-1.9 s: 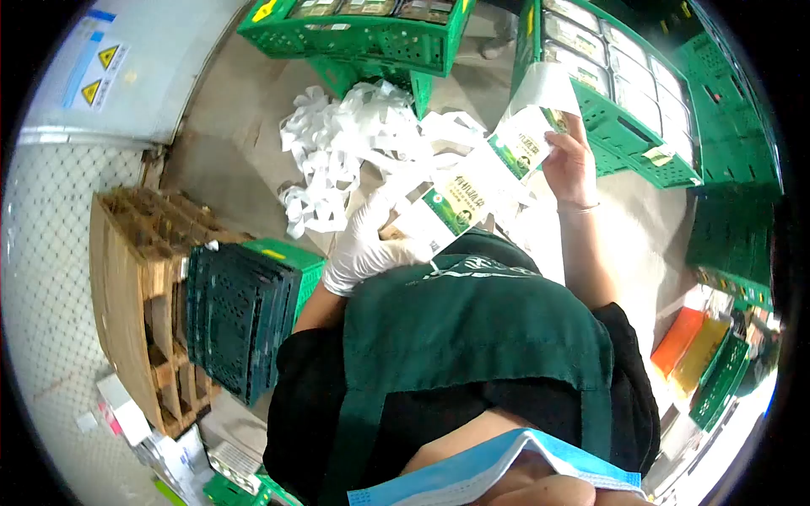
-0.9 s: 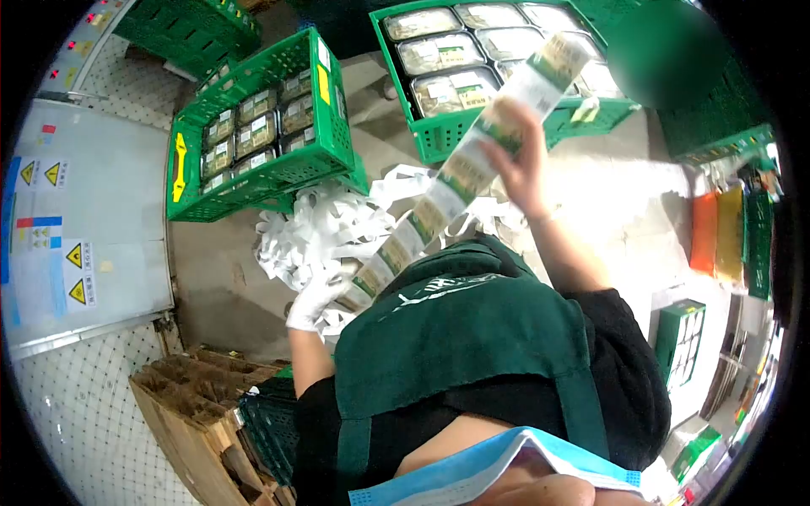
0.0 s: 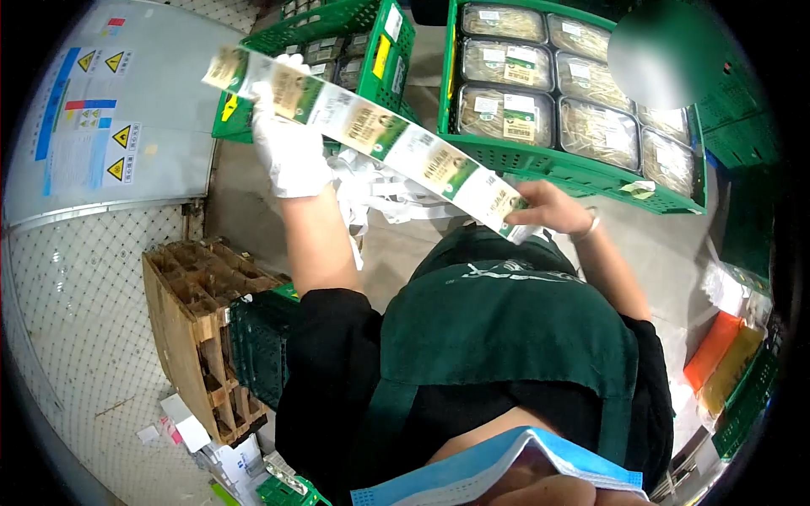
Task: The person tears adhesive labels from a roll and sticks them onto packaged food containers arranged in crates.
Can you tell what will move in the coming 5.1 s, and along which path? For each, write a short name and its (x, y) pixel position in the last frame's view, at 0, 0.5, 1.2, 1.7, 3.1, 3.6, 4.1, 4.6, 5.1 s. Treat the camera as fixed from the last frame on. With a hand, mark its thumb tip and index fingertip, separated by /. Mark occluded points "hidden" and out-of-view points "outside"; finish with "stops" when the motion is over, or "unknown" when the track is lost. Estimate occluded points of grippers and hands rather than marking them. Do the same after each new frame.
strip of green and white labels: (380, 135) (403, 194) (497, 199) (531, 206) (458, 163) (429, 164) (401, 155) (399, 164) (482, 161)
left hand: (256, 82)/(278, 63) (242, 162)/(245, 155) (405, 178)/(410, 170) (496, 234)/(531, 173) (425, 143)/(440, 124) (406, 116)/(426, 103) (394, 111)/(411, 94) (397, 127)/(418, 114) (491, 164)/(494, 108)
right hand: (509, 221)/(503, 212) (562, 240)/(570, 233) (580, 215)/(582, 205) (554, 200)/(550, 188) (495, 176)/(479, 190) (459, 230)/(444, 229) (483, 203)/(483, 187) (426, 208)/(431, 195) (496, 184)/(495, 177)

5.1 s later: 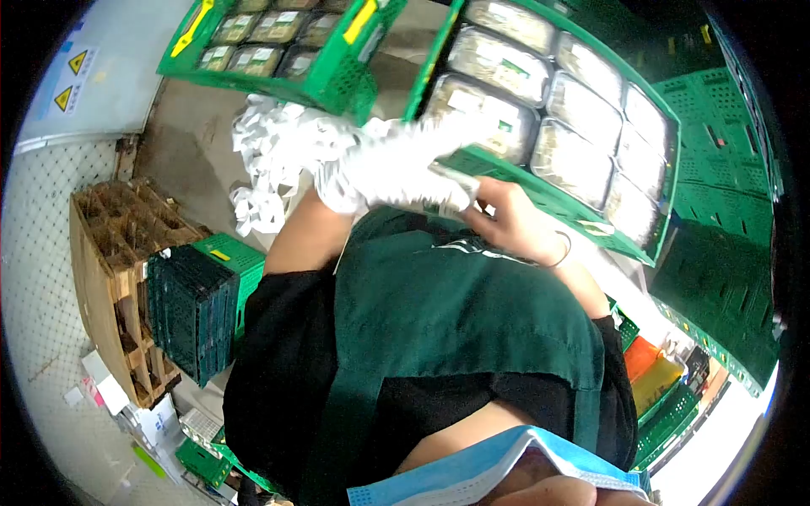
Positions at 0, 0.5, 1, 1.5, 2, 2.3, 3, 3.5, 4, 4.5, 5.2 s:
strip of green and white labels: (453, 181) (562, 220) (472, 187) (539, 151) (555, 150) (585, 158) (549, 180) (579, 227) (462, 170) (447, 198) (629, 266)
green and white adhesive label: hidden (578, 204) (539, 13) (537, 27) (537, 27) (537, 27) hidden hidden hidden hidden hidden
green and white adhesive label: hidden hidden hidden (539, 132) (603, 73) stops
green and white adhesive label: hidden hidden hidden hidden hidden (577, 147) (601, 123) stops
green and white adhesive label: hidden hidden hidden hidden hidden hidden hidden (589, 211) (580, 159) (570, 165) (577, 165)
left hand: (465, 189)/(489, 126) (562, 209)/(558, 193) (457, 200)/(454, 201) (530, 131)/(530, 123) (546, 161)/(544, 162) (568, 166)/(568, 154) (537, 178)/(535, 162) (572, 216)/(571, 211) (437, 165)/(443, 161) (430, 193)/(435, 186) (629, 252)/(629, 242)
right hand: (462, 209)/(461, 199) (582, 206)/(584, 199) (541, 17)/(543, 4) (550, 135)/(550, 124) (607, 77)/(612, 62) (618, 148)/(611, 128) (611, 121)/(620, 105) (594, 217)/(596, 201) (582, 174)/(583, 179) (568, 179)/(594, 153) (644, 260)/(648, 257)

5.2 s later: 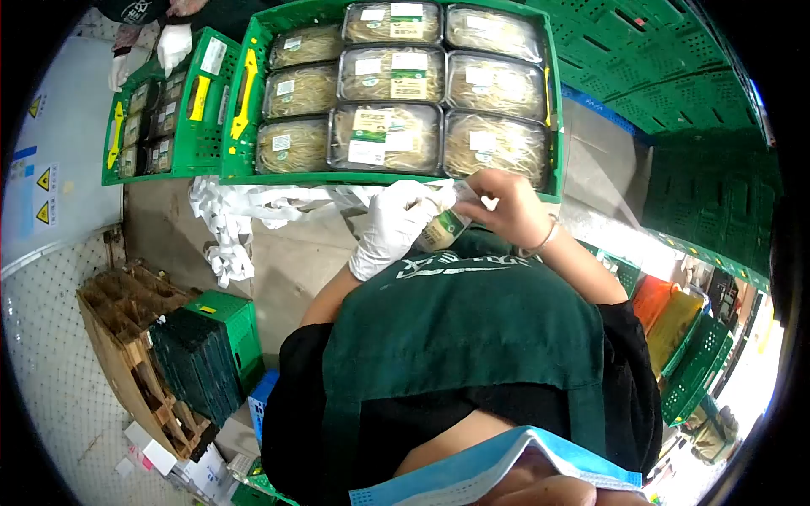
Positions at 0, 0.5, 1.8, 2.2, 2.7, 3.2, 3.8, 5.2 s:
strip of green and white labels: (440, 224) (441, 205) (495, 148) (473, 157) (388, 193) (369, 224) (226, 223) (238, 186)
green and white adhesive label: (458, 197) (510, 148) hidden (513, 146) stops
green and white adhesive label: hidden hidden hidden (472, 127) (506, 32) (507, 31) (507, 31) hidden
left hand: (435, 207)/(435, 194) (427, 217)/(425, 201) (487, 156)/(489, 142) (467, 153)/(461, 151) (379, 202)/(374, 194) (362, 191)/(348, 158) (219, 230)/(222, 225) (227, 198)/(233, 190)
right hand: (462, 209)/(475, 200) (521, 139)/(521, 115) (506, 159)/(508, 151) (491, 142)/(496, 133) (512, 29)/(515, 17) (448, 46)/(443, 27) (300, 140)/(299, 123) (305, 108)/(312, 97)

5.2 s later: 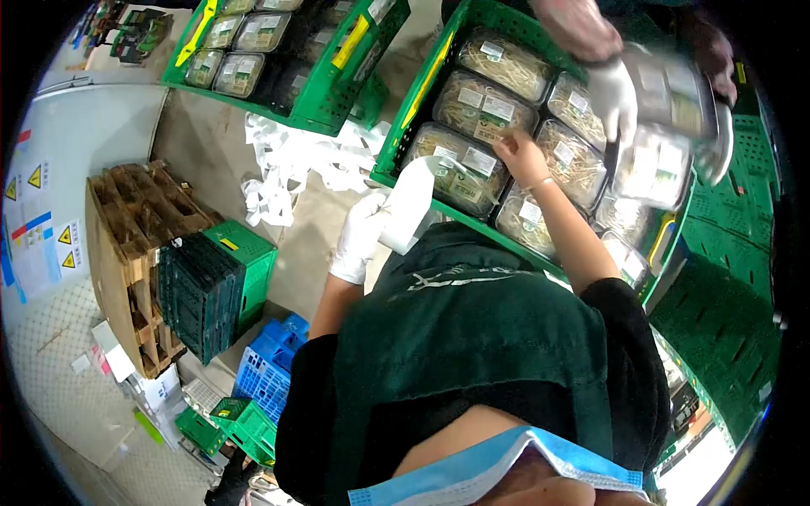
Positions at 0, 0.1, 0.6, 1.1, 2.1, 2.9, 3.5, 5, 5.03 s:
strip of green and white labels: (409, 202) (415, 200) (466, 182) (463, 231) (392, 253) hidden hidden hidden hidden
green crate of labels: hidden hidden (584, 362) (584, 362) (584, 362) (584, 362) (584, 362) (476, 342) (476, 342)
long ribbon of labels: hidden hidden hidden hidden hidden (584, 363) (584, 363) (506, 352) (506, 354)
green and white adhesive label: hidden hidden hidden (510, 255) (530, 61) (597, 202) hidden hidden hidden
left hand: (390, 210)/(399, 202) (395, 208)/(403, 201) (469, 205)/(465, 195) (473, 226)/(466, 168) (364, 249)/(354, 232) (415, 290)/(419, 271) (438, 372)/(433, 367) (456, 359)/(457, 345) (457, 361)/(458, 347)
right hand: (496, 145)/(501, 133) (466, 166)/(467, 143) (482, 192)/(486, 154) (491, 232)/(494, 215) (524, 68)/(532, 52) (536, 350)/(541, 343) (534, 401)/(537, 399) (475, 385)/(482, 375) (487, 378)/(497, 369)

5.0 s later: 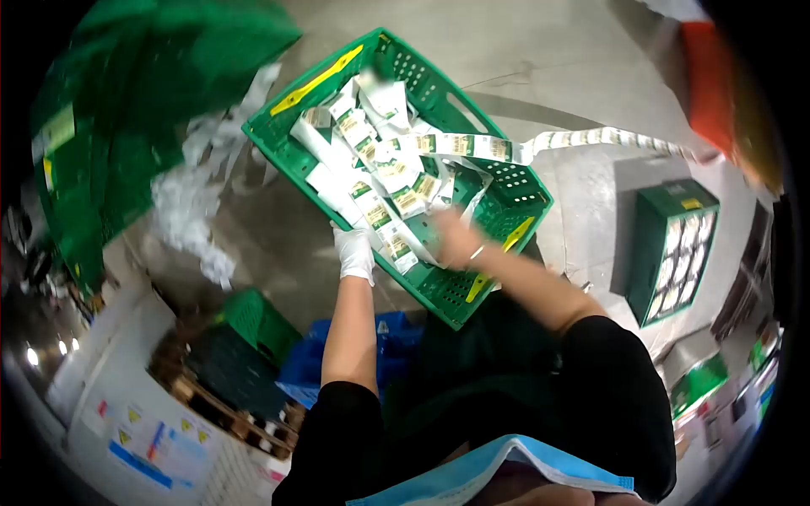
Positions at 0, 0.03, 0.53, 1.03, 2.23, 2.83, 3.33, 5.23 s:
green crate of labels: (399, 177) (396, 179) (372, 178) (274, 319) (297, 408) stops
long ribbon of labels: (462, 147) (462, 148) (463, 108) (302, 143) (199, 324) (116, 298) (144, 306) (91, 280)
left hand: (364, 230)/(346, 209) (366, 231)/(347, 211) (331, 257)/(314, 248) (310, 420)/(302, 417) (231, 381)/(227, 375) (114, 418)/(118, 408) (147, 351)/(153, 348) (137, 341)/(137, 344)
right hand: (438, 245)/(432, 219) (457, 215)/(458, 187) (511, 131)/(517, 123) (306, 366)/(322, 368) (67, 347)/(64, 335) (45, 274)/(48, 265) (90, 322)/(71, 309) (38, 269)/(42, 263)

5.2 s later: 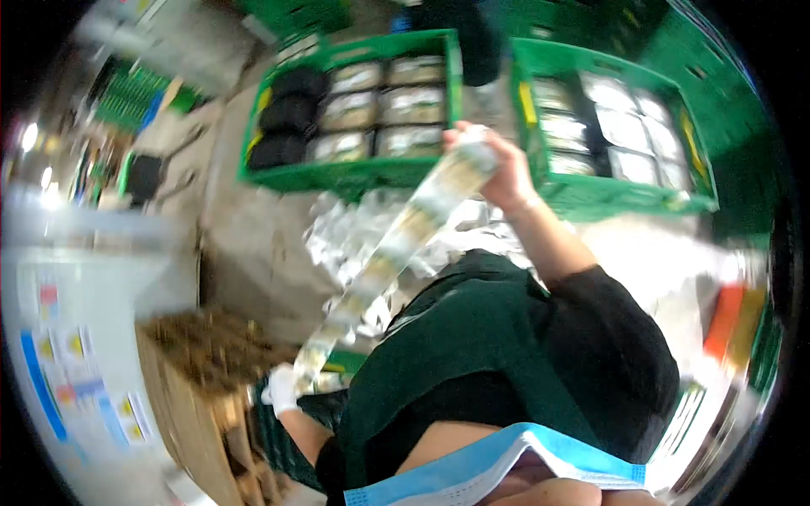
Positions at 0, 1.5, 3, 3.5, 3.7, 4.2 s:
long ribbon of labels: (399, 247) (629, 275) stops
short strip of green and white labels: hidden (478, 199) (686, 175) (667, 176) (688, 149) (669, 197)
green and white adhesive label: hidden hidden hidden (665, 157) (687, 144) (651, 166)
left hand: (303, 370)/(295, 372) (468, 184)/(466, 169) (689, 177)/(675, 159) (670, 184)/(656, 163) (696, 158)/(680, 111) (671, 196)/(663, 190)
right hand: (485, 130)/(453, 126) (498, 249)/(495, 242) (694, 181)/(690, 177) (671, 149)/(666, 143) (689, 149)/(685, 143) (656, 156)/(652, 145)

